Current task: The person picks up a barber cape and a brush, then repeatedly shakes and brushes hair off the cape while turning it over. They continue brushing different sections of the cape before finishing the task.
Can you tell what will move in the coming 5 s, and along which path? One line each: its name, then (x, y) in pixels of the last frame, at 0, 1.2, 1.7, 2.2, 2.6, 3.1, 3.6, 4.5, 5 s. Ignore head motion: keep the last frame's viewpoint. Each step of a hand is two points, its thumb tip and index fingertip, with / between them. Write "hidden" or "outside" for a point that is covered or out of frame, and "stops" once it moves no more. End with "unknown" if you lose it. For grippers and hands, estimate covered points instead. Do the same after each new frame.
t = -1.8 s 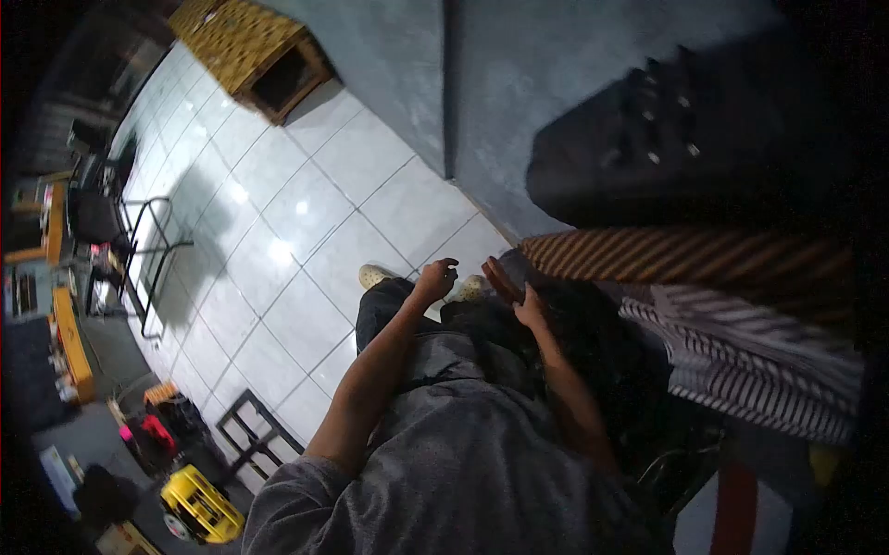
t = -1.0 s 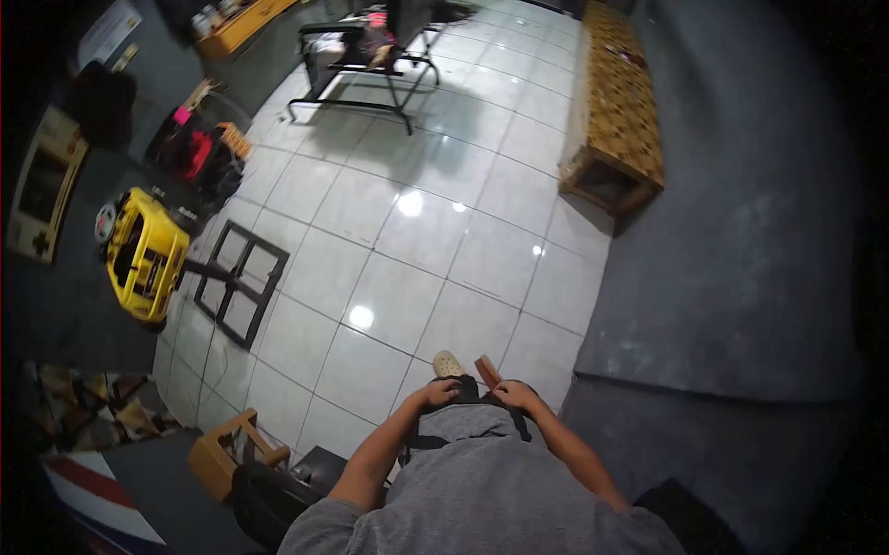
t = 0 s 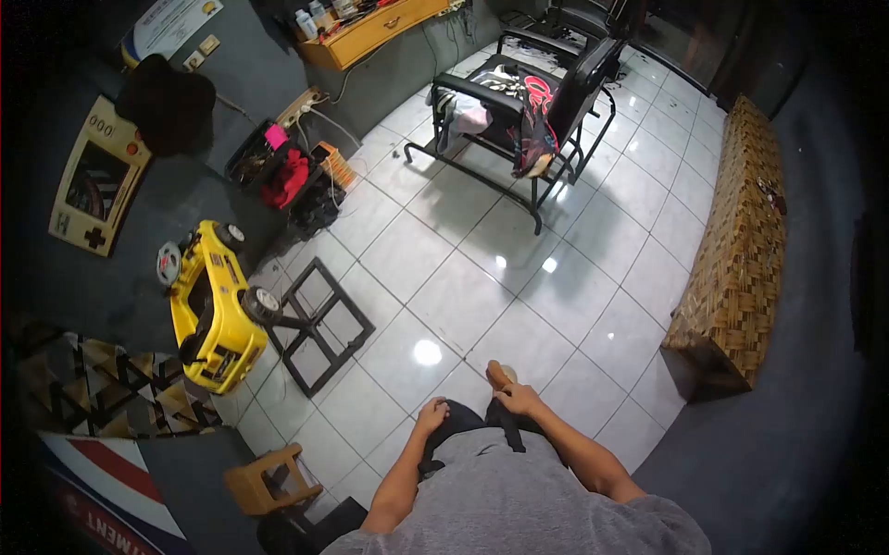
wooden hand brush: (499, 377) (513, 73) (520, 99) (525, 110) (502, 72) (410, 112) (409, 166) (416, 382) (494, 383)
black and red patterned barber cape: (503, 111) (503, 111) (507, 112) (505, 117) (501, 102) (475, 124) (473, 151) (482, 342) (531, 398)
left hand: (444, 404)/(445, 398) (456, 90)/(460, 87) (502, 79)/(501, 80) (503, 79)/(501, 80) (483, 65)/(485, 79) (433, 93)/(443, 109) (432, 146)/(428, 170) (511, 228)/(522, 251) (562, 327)/(600, 329)
right hand: (497, 396)/(500, 394) (509, 73)/(515, 81) (510, 101)/(535, 99) (527, 111)/(533, 113) (495, 71)/(506, 77) (394, 107)/(408, 124) (400, 159)/(408, 171) (454, 426)/(455, 421) (542, 438)/(536, 462)

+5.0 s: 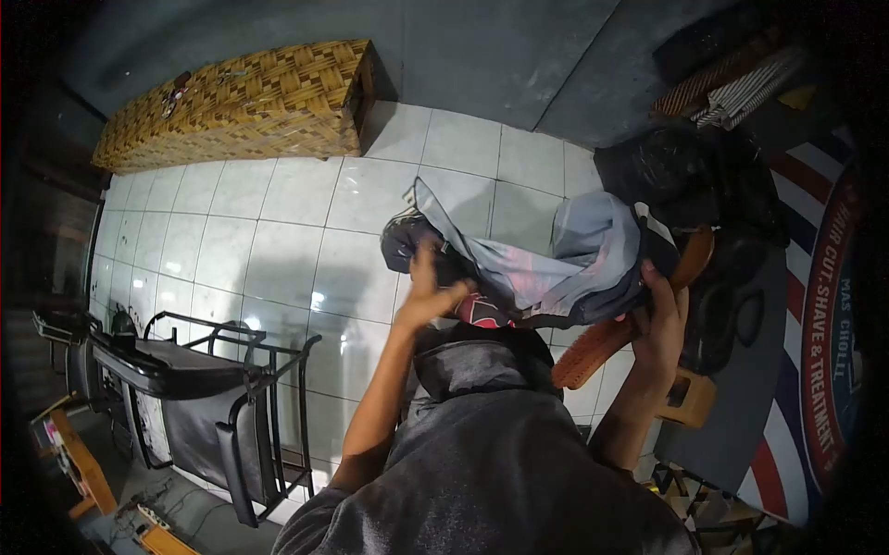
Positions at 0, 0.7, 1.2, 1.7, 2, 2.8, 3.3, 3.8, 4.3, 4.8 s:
wooden hand brush: (614, 336) (544, 270) (576, 221) (582, 225) (625, 154) (612, 152) (571, 230) (563, 210) (573, 175) (559, 260)
black and red patterned barber cape: (535, 271) (480, 224) (536, 205) (607, 202) (654, 167) (698, 170) (716, 179) (713, 171) (714, 178) (689, 216)
left hand: (468, 285)/(441, 240) (452, 264)/(461, 269) (515, 229)/(513, 238) (672, 249)/(666, 245) (649, 222)/(648, 214) (685, 162)/(663, 153) (737, 192)/(701, 156) (715, 187)/(678, 151) (718, 198)/(677, 159) (746, 241)/(692, 184)
right hand: (651, 266)/(654, 254) (555, 268)/(561, 271) (600, 243)/(584, 245) (583, 237)/(577, 219) (651, 181)/(641, 165) (630, 200)/(619, 198) (585, 244)/(581, 239) (597, 242)/(587, 232) (595, 213)/(588, 214) (577, 270)/(572, 262)

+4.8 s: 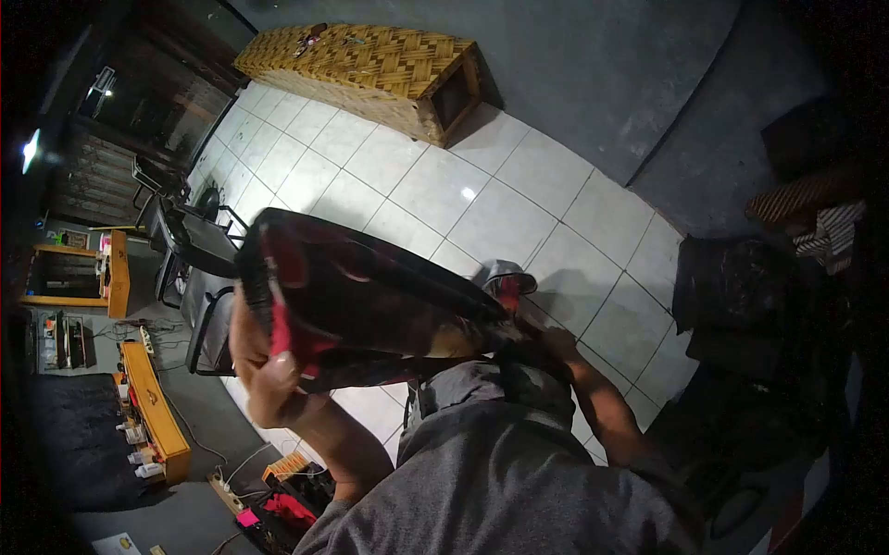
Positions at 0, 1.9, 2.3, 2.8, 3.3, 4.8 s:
wooden hand brush: (528, 323) (490, 254) (457, 311) (473, 252) (530, 341) (445, 319)
black and red patterned barber cape: (375, 305) (424, 283) (349, 327) (396, 319) (352, 348) (361, 276)
left hand: (287, 366)/(266, 247) (398, 343)/(374, 246) (326, 423)/(270, 320) (327, 440)/(299, 366) (333, 385)/(290, 299) (340, 327)/(290, 224)
right hand: (539, 343)/(543, 333) (519, 289)/(515, 298) (486, 328)/(489, 324) (520, 279)/(501, 293) (546, 342)/(557, 343) (481, 345)/(479, 334)

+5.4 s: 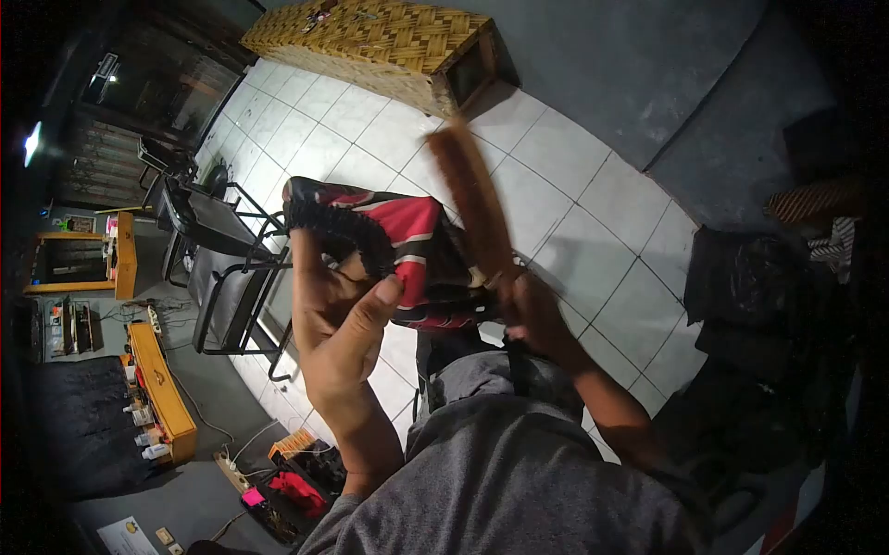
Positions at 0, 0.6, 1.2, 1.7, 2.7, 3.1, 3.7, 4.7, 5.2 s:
wooden hand brush: (479, 215) (531, 250) (532, 320) (436, 233) (468, 319) (406, 257) (455, 325) (342, 274) (443, 357)
black and red patterned barber cape: (396, 257) (386, 269) (351, 294) (376, 237) (306, 318) (281, 367) (252, 380) (222, 406) (201, 419)
left hand: (390, 284)/(317, 200) (331, 274)/(263, 225) (303, 337)/(241, 292) (332, 246)/(294, 202) (230, 348)/(191, 326) (236, 371)/(235, 354) (254, 384)/(227, 350) (233, 423)/(187, 375) (220, 441)/(170, 397)
right hand: (508, 296)/(507, 281) (547, 280)/(547, 286) (549, 333)/(556, 331) (470, 327)/(471, 296) (498, 333)/(494, 324) (444, 289)/(454, 305) (469, 341)/(485, 336) (383, 334)/(389, 350) (448, 355)/(464, 350)

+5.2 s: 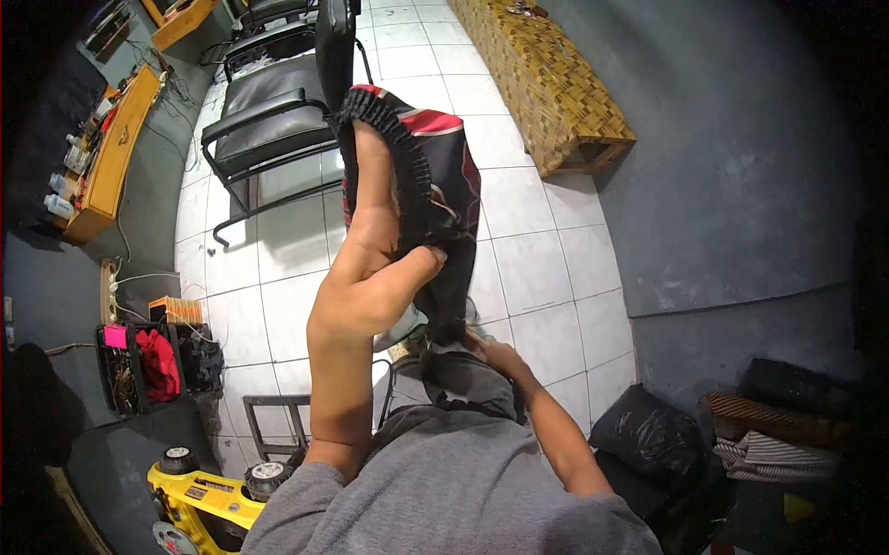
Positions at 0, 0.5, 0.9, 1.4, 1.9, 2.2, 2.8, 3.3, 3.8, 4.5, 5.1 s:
wooden hand brush: (471, 340) (499, 213) (484, 330) (494, 219) (529, 271) (509, 230) (583, 234) (496, 339) (541, 313) (627, 255) (532, 345)
black and red patterned barber cape: (438, 208) (445, 179) (435, 202) (448, 146) (464, 189) (474, 167) (492, 184) (493, 167) (596, 207) (621, 256) (604, 253)
left hand: (433, 263)/(377, 127) (473, 244)/(389, 123) (444, 244)/(364, 107) (501, 198)/(397, 103) (490, 198)/(398, 123) (515, 198)/(423, 133) (534, 212)/(466, 168) (514, 184)/(447, 127) (609, 249)/(573, 142) (627, 253)/(590, 169) (614, 198)/(566, 121)
right hand: (482, 341)/(490, 345) (498, 299)/(481, 300) (493, 345)/(498, 346) (476, 306)/(466, 305) (530, 310)/(525, 319) (511, 318)/(498, 328) (577, 296)/(558, 315) (513, 359)/(515, 358) (513, 321)/(510, 313) (598, 309)/(587, 308) (531, 357)/(528, 360)

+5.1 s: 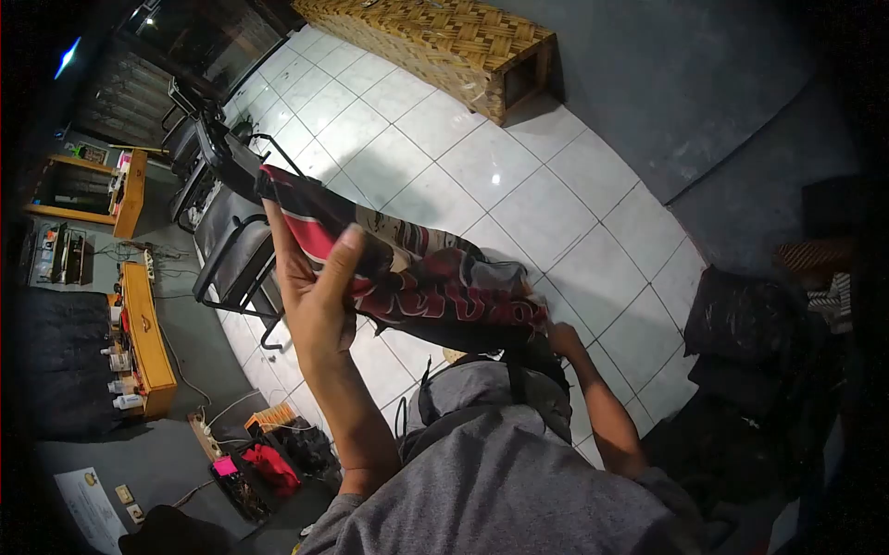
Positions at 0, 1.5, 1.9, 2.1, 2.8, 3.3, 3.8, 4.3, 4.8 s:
wooden hand brush: (543, 314) hidden (506, 210) (419, 261) (433, 251) (526, 297) (451, 278) (482, 233) (532, 324)
black and red patterned barber cape: (410, 275) (401, 274) (434, 268) (421, 289) (403, 260) (385, 257) (377, 264) (407, 299) (384, 334)
left hand: (350, 232)/(281, 193) (361, 299)/(285, 189) (412, 294)/(352, 189) (393, 289)/(334, 183) (343, 234)/(341, 209) (270, 252)/(265, 226) (266, 274)/(267, 227) (290, 266)/(308, 241) (207, 307)/(252, 236)
right hand: (546, 327)/(548, 328) (515, 335)/(512, 319) (517, 274)/(503, 281) (465, 317)/(465, 306) (476, 321)/(474, 314) (535, 322)/(539, 321) (489, 317)/(487, 309) (513, 288)/(502, 307) (541, 335)/(553, 341)

